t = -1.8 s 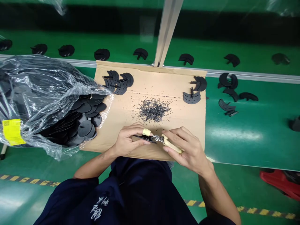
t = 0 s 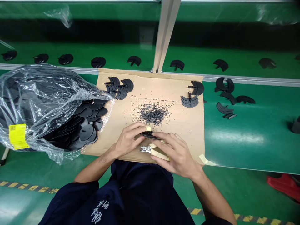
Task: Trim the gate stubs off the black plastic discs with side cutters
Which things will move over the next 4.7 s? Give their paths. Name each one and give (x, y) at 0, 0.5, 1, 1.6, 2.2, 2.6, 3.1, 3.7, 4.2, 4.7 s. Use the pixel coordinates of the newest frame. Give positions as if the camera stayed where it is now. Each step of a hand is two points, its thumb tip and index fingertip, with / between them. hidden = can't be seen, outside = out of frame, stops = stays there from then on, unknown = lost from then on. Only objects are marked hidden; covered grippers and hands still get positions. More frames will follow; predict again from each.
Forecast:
side cutters with pale yellow handles: (154, 151) (172, 144) (169, 142) (167, 141) (166, 140) (166, 140) (168, 153) (166, 149) (165, 141) (166, 141)
black plastic disc assembly: (149, 134) (147, 136) (147, 136) (147, 138) (147, 138) (147, 139) (147, 136) (147, 136) (149, 139) (148, 141)
left hand: (145, 133)/(152, 129) (143, 132)/(151, 129) (137, 130)/(148, 129) (138, 132)/(149, 130) (142, 132)/(150, 131) (142, 133)/(149, 132) (142, 131)/(149, 130) (140, 130)/(148, 128) (142, 133)/(151, 132) (145, 136)/(151, 133)
right hand: (152, 154)/(151, 141) (168, 147)/(166, 133) (166, 145)/(164, 133) (165, 145)/(163, 133) (164, 143)/(163, 133) (164, 144)/(162, 132) (164, 157)/(160, 141) (162, 153)/(160, 138) (162, 144)/(161, 133) (162, 143)/(163, 130)

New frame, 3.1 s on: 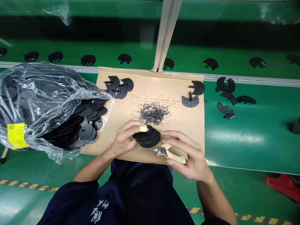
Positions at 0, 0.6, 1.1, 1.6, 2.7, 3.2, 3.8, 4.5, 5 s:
side cutters with pale yellow handles: (168, 153) (166, 149) (165, 141) (166, 141) (163, 144) (165, 143) (167, 137) (171, 141) (172, 141)
black plastic disc assembly: (147, 136) (147, 136) (149, 139) (148, 141) (147, 146) (149, 140) (144, 132) (124, 44) (127, 52)
left hand: (142, 131)/(149, 130) (140, 130)/(148, 128) (142, 133)/(151, 132) (145, 136)/(151, 133) (146, 141)/(151, 139) (153, 141)/(153, 136) (145, 135)/(143, 129) (128, 56)/(132, 55) (131, 57)/(129, 56)
right hand: (164, 157)/(160, 141) (163, 154)/(161, 138) (163, 144)/(161, 133) (163, 144)/(163, 130) (162, 144)/(161, 136) (158, 144)/(158, 134) (162, 141)/(163, 130) (170, 141)/(171, 131) unknown

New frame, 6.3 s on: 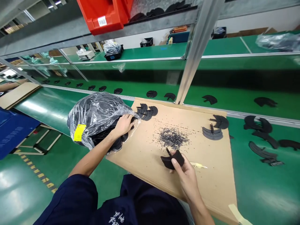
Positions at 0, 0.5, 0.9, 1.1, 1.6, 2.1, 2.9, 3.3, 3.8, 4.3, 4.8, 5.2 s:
black crescent piece with stem: (172, 159) (172, 162) (170, 163) (169, 164) (171, 160) hidden hidden hidden (163, 160) (164, 162) (165, 164) (164, 173)
flat black plastic disc: hidden (130, 120) (127, 121) (132, 123) (163, 161) (161, 158) (162, 159) (164, 160) (163, 163) (164, 165) (165, 167) (162, 176)
left hand: (133, 121)/(133, 118) (130, 122)/(130, 119) (129, 118)/(129, 118) (133, 120)/(131, 119) (168, 172)/(168, 156) (162, 153)/(162, 146) (161, 154)/(163, 148) (163, 157)/(167, 151) (165, 164)/(168, 157) (165, 166)/(170, 157) (158, 168)/(171, 162) (165, 171)/(166, 170)
right hand: (172, 156)/(169, 149) (172, 159)/(169, 153) (170, 160)/(167, 155) (168, 160)/(165, 156) (167, 159)/(164, 154) (162, 159)/(161, 158) (163, 160)/(162, 158) (164, 158)/(164, 161) (167, 163)/(163, 160) (167, 165)/(164, 161) (168, 167)/(165, 165) (170, 169)/(166, 162)

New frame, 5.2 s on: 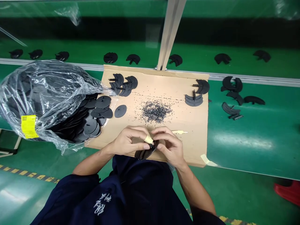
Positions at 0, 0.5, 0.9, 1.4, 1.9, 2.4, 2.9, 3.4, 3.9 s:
side cutters with pale yellow handles: (176, 133) (176, 133) (170, 138) (166, 143) (165, 142) (166, 142) (172, 148) (167, 140) (165, 142)
black crescent piece with stem: (150, 148) (153, 135) (145, 131) (148, 136) (147, 137) (147, 126) (148, 135) (150, 138) (150, 141)
flat black plastic disc: (148, 151) (153, 137) (144, 133) (147, 138) (146, 139) (147, 128) (148, 137) (150, 140) (150, 143)
left hand: (151, 147)/(152, 144) (148, 139)/(161, 134) (150, 135)/(149, 129) (153, 141)/(154, 135) (151, 142)/(152, 135) (148, 128)/(143, 122) (144, 131)/(151, 129) (147, 137)/(155, 131) (147, 138)/(154, 136)
right hand: (156, 143)/(152, 137) (159, 137)/(157, 134) (170, 142)/(173, 128) (165, 148)/(164, 132) (165, 145)/(162, 132) (164, 144)/(158, 135) (166, 151)/(167, 134) (164, 144)/(166, 129) (164, 143)/(164, 133)

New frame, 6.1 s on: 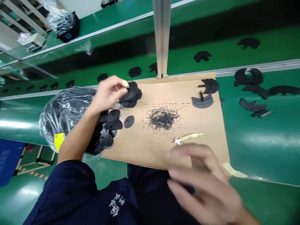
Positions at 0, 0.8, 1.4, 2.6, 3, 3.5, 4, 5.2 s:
black crescent piece with stem: (130, 91) (159, 144) (159, 143) hidden hidden (153, 143) (154, 149) (147, 142)
flat black plastic disc: (129, 121) (138, 128) (159, 149) (156, 142) (156, 142) (158, 146) (158, 151) (152, 145)
left hand: (128, 89)/(125, 86) (135, 129)/(136, 128) (150, 151)/(161, 149) (153, 138)/(153, 131) (154, 140)/(154, 133) (157, 143)/(155, 132) (164, 154)/(163, 146) (158, 147)/(159, 138)
right hand: (172, 173)/(162, 162) (159, 141)/(159, 138) (159, 143)/(156, 141) (156, 144)/(159, 142) (156, 145)/(159, 143) (159, 143)/(162, 145) (162, 149)/(162, 147) (183, 148)/(182, 137)

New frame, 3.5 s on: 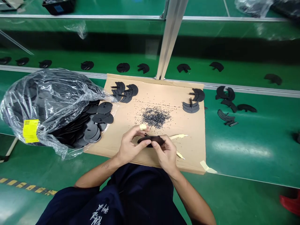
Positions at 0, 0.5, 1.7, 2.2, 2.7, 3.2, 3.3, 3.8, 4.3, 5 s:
side cutters with pale yellow handles: (175, 141) (175, 141) (174, 142) (163, 146) (162, 144) (161, 148) (161, 151) (157, 157) (146, 170) (158, 145)
black crescent piece with stem: (149, 137) (151, 144) (146, 137) (145, 143) (143, 143) (145, 142) (145, 144) (144, 150) (151, 146) (142, 133)
flat black plastic disc: (150, 141) (150, 145) (144, 138) (143, 142) (141, 142) (142, 143) (141, 144) (138, 151) (146, 144) (139, 131)
left hand: (150, 138)/(149, 128) (157, 149)/(156, 142) (151, 143)/(152, 134) (150, 148)/(152, 139) (150, 147)/(151, 139) (144, 147)/(150, 140) (134, 138)/(150, 142) (147, 150)/(149, 148) (142, 131)/(154, 137) (145, 138)/(143, 122)
right hand: (152, 139)/(153, 141) (153, 145)/(153, 144) (172, 145)/(171, 136) (161, 152)/(160, 136) (160, 148)/(158, 138) (152, 145)/(154, 143) (154, 146)/(154, 145) (150, 151)/(150, 151) (150, 160)/(148, 166) (153, 144)/(155, 138)

